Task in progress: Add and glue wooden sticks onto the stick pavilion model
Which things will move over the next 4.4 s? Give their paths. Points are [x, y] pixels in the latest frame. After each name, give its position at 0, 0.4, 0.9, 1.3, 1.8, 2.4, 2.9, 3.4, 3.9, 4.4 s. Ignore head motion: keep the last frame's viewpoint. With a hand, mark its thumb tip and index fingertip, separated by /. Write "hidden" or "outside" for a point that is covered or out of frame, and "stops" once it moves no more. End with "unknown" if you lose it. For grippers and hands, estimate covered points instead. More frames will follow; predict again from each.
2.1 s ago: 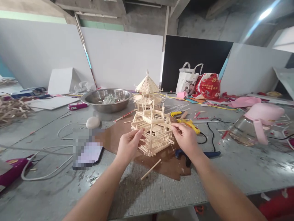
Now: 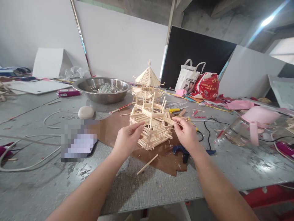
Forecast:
hexagonal wooden stick pavilion frame: [151, 126] [150, 125] [148, 123] [147, 123] [146, 123] [142, 122] [135, 120] [140, 120] [136, 122] [136, 122]
short wooden stick: [169, 120] [168, 120] [168, 121] [165, 121] [173, 117] [176, 117] [165, 128] [167, 121] [157, 116] [155, 116]
left hand: [145, 127]/[145, 124] [142, 123]/[142, 121] [133, 117]/[135, 116] [131, 122]/[134, 117] [140, 126]/[139, 117] [140, 126]/[135, 118] [135, 124]/[129, 115] [143, 130]/[141, 122] [143, 131]/[143, 125] [143, 131]/[144, 125]
right hand: [177, 124]/[172, 120] [174, 124]/[171, 119] [174, 125]/[175, 118] [168, 132]/[168, 124] [177, 122]/[178, 119] [181, 120]/[178, 120] [171, 130]/[167, 129] [174, 125]/[170, 122] [164, 116]/[159, 116] [163, 117]/[158, 117]

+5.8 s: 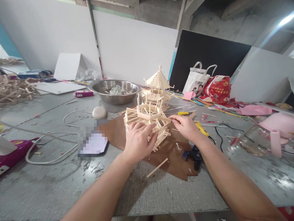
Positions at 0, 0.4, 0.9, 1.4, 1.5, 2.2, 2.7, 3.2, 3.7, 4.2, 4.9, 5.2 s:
short wooden stick: [166, 118] [167, 118] [167, 118] [170, 115] [171, 116] [164, 131] [164, 133] [171, 140] [171, 139] [165, 135] [165, 129] [170, 133]
dark blue cutting pliers: [195, 156] [195, 156] [195, 156] [195, 156] [195, 156] [195, 156] [195, 156] [195, 156] [198, 154] [195, 149] [179, 136] [177, 139]
left hand: [156, 133]/[157, 127] [156, 133]/[157, 126] [155, 134]/[156, 126] [155, 133]/[155, 124] [153, 130]/[153, 122] [167, 144]/[168, 139] [159, 145]/[161, 145] [164, 144]/[163, 150] [167, 143]/[166, 151] [160, 140]/[159, 147] [163, 133]/[163, 140] [169, 137]/[164, 147]
right hand: [174, 121]/[168, 118] [173, 121]/[168, 118] [173, 121]/[168, 119] [176, 119]/[171, 117] [178, 120]/[173, 115] [172, 142]/[165, 130] [171, 142]/[163, 132] [182, 135]/[179, 120] [216, 161]/[195, 139] [207, 153]/[195, 141] [183, 144]/[178, 131] [183, 147]/[177, 133]

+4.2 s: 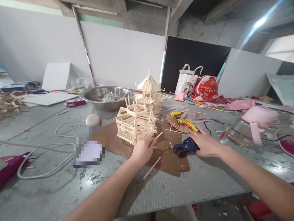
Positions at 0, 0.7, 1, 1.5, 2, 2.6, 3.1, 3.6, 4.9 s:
dark blue cutting pliers: [188, 147] [171, 136] [171, 139] stops
left hand: [154, 142]/[154, 148] [156, 135]/[156, 142] [161, 138]/[157, 148] [162, 139]/[157, 150] [162, 139]/[157, 152] [162, 139]/[157, 151] [163, 140]/[159, 150] [162, 142]/[159, 148] [160, 145]/[160, 148]
right hand: [199, 149]/[187, 139] [176, 143]/[171, 132] [176, 146]/[170, 134] [175, 148]/[170, 137] [174, 148]/[170, 138] [175, 149]/[170, 140] [175, 149]/[172, 144] [175, 149]/[174, 145] [172, 145]/[179, 150]

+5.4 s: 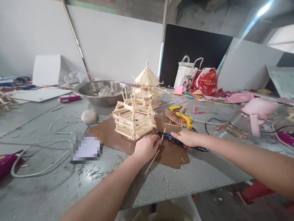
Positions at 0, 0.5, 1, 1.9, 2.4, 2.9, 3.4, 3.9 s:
wooden stick: [152, 162] [152, 162] [152, 162] [152, 162] [152, 162] [155, 162] [165, 143] [169, 136]
dark blue cutting pliers: [174, 139] [175, 138] [176, 139] [178, 135] [175, 132] [182, 131] stops
left hand: [159, 141]/[160, 141] [163, 144]/[165, 141] [163, 143]/[165, 143] [158, 140]/[162, 131] [162, 136]/[159, 140] [160, 136]/[157, 141] [167, 142]/[162, 148] [169, 145]/[165, 150]
right hand: [171, 133]/[183, 148] [171, 133]/[182, 148] [171, 132]/[182, 148] [173, 128]/[179, 143] [173, 135]/[176, 129] [160, 156]/[158, 155] [169, 139]/[168, 139] [168, 135]/[166, 128]

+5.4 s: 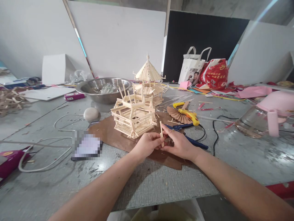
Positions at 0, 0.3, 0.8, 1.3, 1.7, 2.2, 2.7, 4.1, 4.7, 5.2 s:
wooden stick: [162, 134] [162, 134] [164, 137] [166, 137] [166, 136] [161, 133] [161, 133] [161, 131] [158, 126] [156, 123]
dark blue cutting pliers: [183, 133] [183, 133] [183, 133] [183, 133] [183, 133] [183, 133] [183, 133] [180, 134] [178, 127] [173, 128]
left hand: [167, 139]/[165, 144] [167, 138]/[164, 144] [167, 142]/[165, 149] [167, 144]/[165, 150] [167, 143]/[166, 151] [166, 137]/[164, 141] [167, 137]/[164, 142] [164, 136]/[162, 141] [157, 133]/[157, 139] [153, 131]/[154, 135]
right hand: [162, 149]/[161, 123] [162, 151]/[161, 123] [164, 138]/[163, 136] [164, 140]/[164, 139] [164, 139]/[165, 139] [162, 150]/[160, 128] [165, 145]/[161, 127] [182, 146]/[179, 121] [187, 134]/[182, 124] [179, 135]/[173, 124]

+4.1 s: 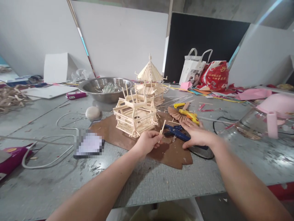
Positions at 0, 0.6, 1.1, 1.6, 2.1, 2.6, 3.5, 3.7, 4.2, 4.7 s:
wooden stick: [162, 130] [160, 126] [157, 122] [162, 123] [163, 125] stops
dark blue cutting pliers: [181, 133] [179, 127] [174, 127] [170, 130] [170, 131] stops
left hand: [165, 135]/[163, 140] [158, 132]/[158, 139] [155, 130]/[156, 134] [155, 132]/[158, 134] [157, 133]/[160, 134] [157, 134]/[161, 134] [159, 133]/[160, 137] [159, 134]/[160, 137] stops
right hand: [183, 146]/[180, 121] [187, 134]/[183, 124] [180, 135]/[174, 124] [177, 138]/[172, 126] [176, 139]/[171, 128] [174, 138]/[172, 131] [174, 138]/[175, 134] [173, 139]/[175, 134] [170, 138]/[175, 135] [170, 138]/[175, 135]

